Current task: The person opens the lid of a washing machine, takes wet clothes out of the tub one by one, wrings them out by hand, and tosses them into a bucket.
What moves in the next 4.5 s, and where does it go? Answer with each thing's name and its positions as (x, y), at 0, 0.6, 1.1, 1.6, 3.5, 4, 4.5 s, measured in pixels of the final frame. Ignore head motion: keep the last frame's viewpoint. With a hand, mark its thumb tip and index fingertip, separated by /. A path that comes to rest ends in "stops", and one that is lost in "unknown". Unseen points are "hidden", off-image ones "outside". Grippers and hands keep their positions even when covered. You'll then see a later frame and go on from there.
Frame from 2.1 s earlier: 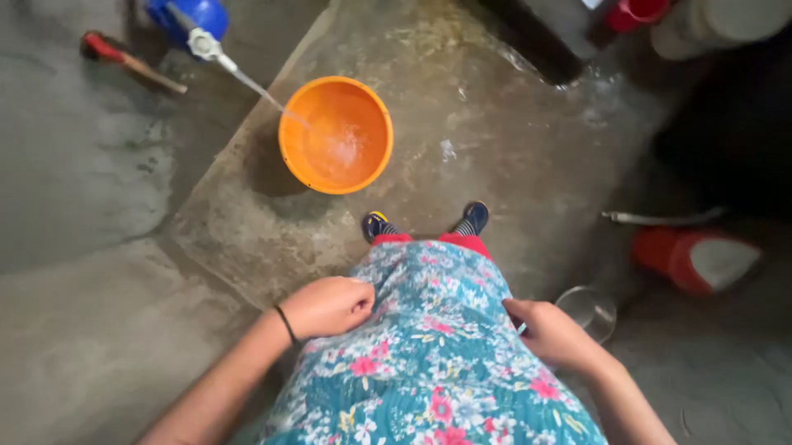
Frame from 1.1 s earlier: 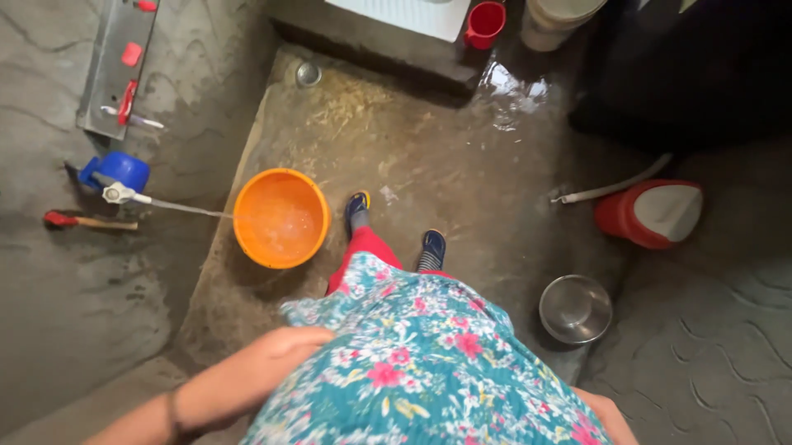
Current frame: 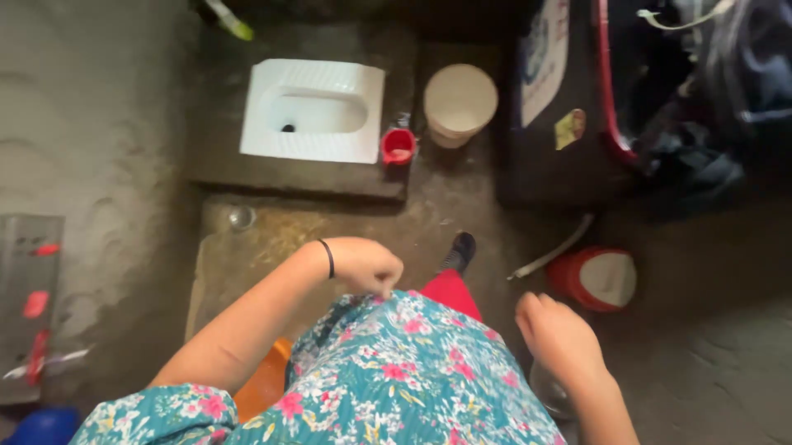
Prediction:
left hand: (391, 288)/(386, 281) (592, 123)/(584, 120) outside outside outside outside outside
right hand: (521, 319)/(525, 315) (637, 113)/(641, 100) outside outside outside unknown

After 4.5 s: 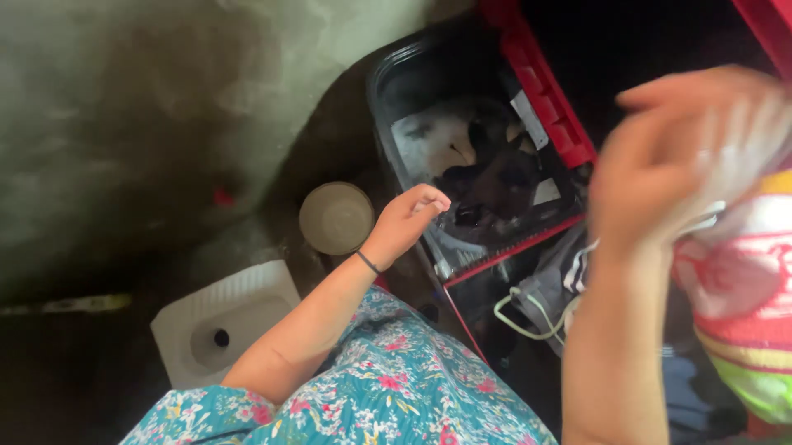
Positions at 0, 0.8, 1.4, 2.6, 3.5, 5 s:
pale peach garment: (448, 140) (460, 146) (459, 80) (594, 187) (519, 117) (506, 99)
left hand: (440, 206)/(444, 204) (430, 159)/(419, 155) (428, 156)/(434, 128) (491, 183)/(489, 182) (503, 145)/(510, 152) (471, 133)/(475, 145)
right hand: (654, 108)/(638, 99) (440, 182)/(445, 182) (467, 152)/(465, 150) (707, 239)/(702, 215) (472, 183)/(480, 174) (481, 155)/(486, 156)

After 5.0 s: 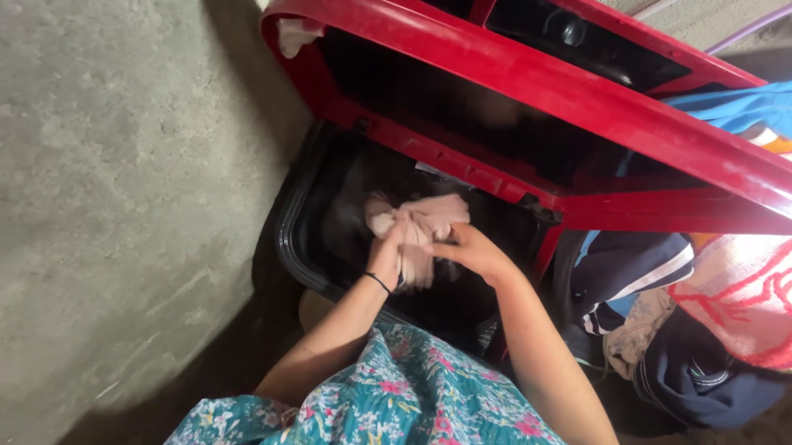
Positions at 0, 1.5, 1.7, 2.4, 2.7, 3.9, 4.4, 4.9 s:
pale peach garment: (418, 229) (391, 265) (392, 262) (374, 286) stops
dark blue garment: hidden (421, 240) (420, 252) (481, 270) (545, 192) (438, 199) (471, 208) (462, 232)
left hand: (401, 217)/(410, 216) (401, 215)/(405, 206) (400, 220)/(400, 210) (425, 303)/(436, 276) (465, 287)/(463, 238) (403, 195)/(413, 203) (402, 265)/(410, 244) (414, 247)/(433, 233)
right hand: (429, 250)/(432, 236) (403, 268)/(425, 248) (412, 274)/(413, 266) (456, 286)/(464, 265) (497, 237)/(514, 204) (428, 243)/(433, 227) (466, 247)/(476, 228) (476, 258)/(464, 239)

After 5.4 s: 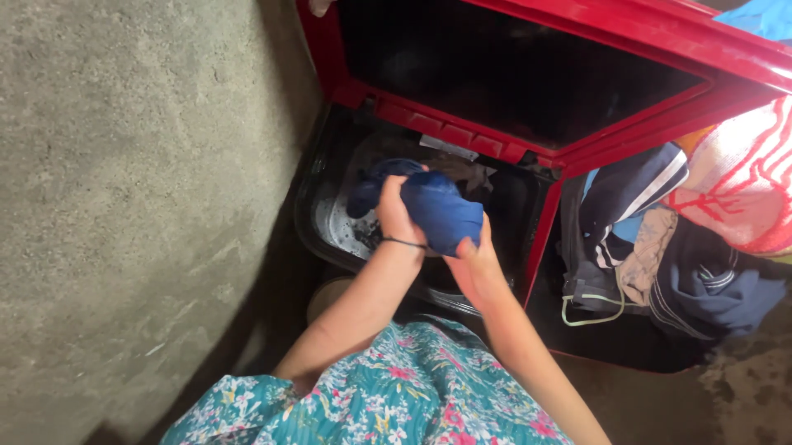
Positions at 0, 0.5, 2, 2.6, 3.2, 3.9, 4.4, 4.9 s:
pale peach garment: (452, 171) (452, 171) (452, 171) (452, 171) (452, 171) (429, 198) (420, 184) (422, 206)
dark blue garment: (431, 208) (468, 250) outside outside outside hidden hidden hidden
left hand: (408, 175)/(418, 171) (479, 273)/(495, 256) outside outside (518, 321)/(525, 316) (402, 248)/(395, 250) (404, 244)/(397, 248) (425, 235)/(410, 206)
right hand: (464, 234)/(463, 204) (439, 184)/(433, 203) outside outside (586, 357)/(588, 354) (441, 257)/(440, 246) (415, 244)/(415, 239) (427, 229)/(429, 223)

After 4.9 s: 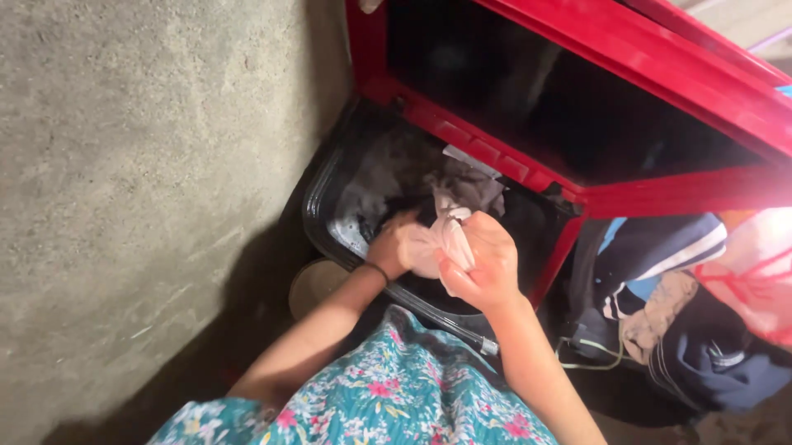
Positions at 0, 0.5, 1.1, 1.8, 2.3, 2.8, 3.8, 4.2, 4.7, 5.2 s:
pale peach garment: (443, 245) (493, 211) (513, 148) (440, 199) (456, 215) (486, 221) (458, 249) (466, 242) (490, 249) (480, 238)
left hand: (432, 247)/(422, 215) (442, 199)/(444, 212) (541, 185)/(512, 227) (384, 248)/(394, 189) (437, 181)/(452, 190) (448, 188)/(483, 195) (460, 218)/(482, 227) (447, 200)/(443, 208) (499, 260)/(505, 244) (493, 315)/(501, 313)
right hand: (439, 254)/(442, 248) (526, 227)/(541, 224) (456, 196)/(480, 165) (492, 197)/(500, 153) (454, 228)/(461, 196) (542, 214)/(535, 195) (485, 240)/(466, 227) (492, 255)/(494, 219) (531, 230)/(503, 220) (468, 207)/(458, 220)

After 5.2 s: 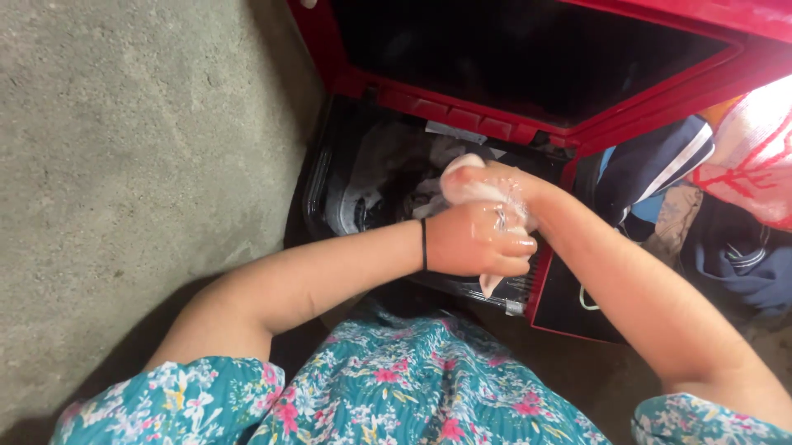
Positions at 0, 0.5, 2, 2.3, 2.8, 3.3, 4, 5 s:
pale peach garment: (485, 204) (447, 206) outside outside hidden hidden hidden hidden
light mauve garment: (427, 195) (427, 195) (427, 195) (427, 195) (448, 196) (450, 203) (457, 218) (471, 210)
left hand: (503, 266)/(510, 262) (482, 257)/(487, 249) (704, 428)/(709, 437) (542, 288)/(549, 290) (397, 226)/(397, 226) (403, 227)/(397, 231) (435, 233)/(451, 211) (509, 215)/(492, 203)
right hand: (455, 169)/(451, 185) (419, 190)/(436, 187) (652, 408)/(656, 401) (562, 314)/(560, 308) (458, 219)/(447, 205) (436, 241)/(446, 232) (469, 267)/(476, 268) (460, 217)/(465, 200)

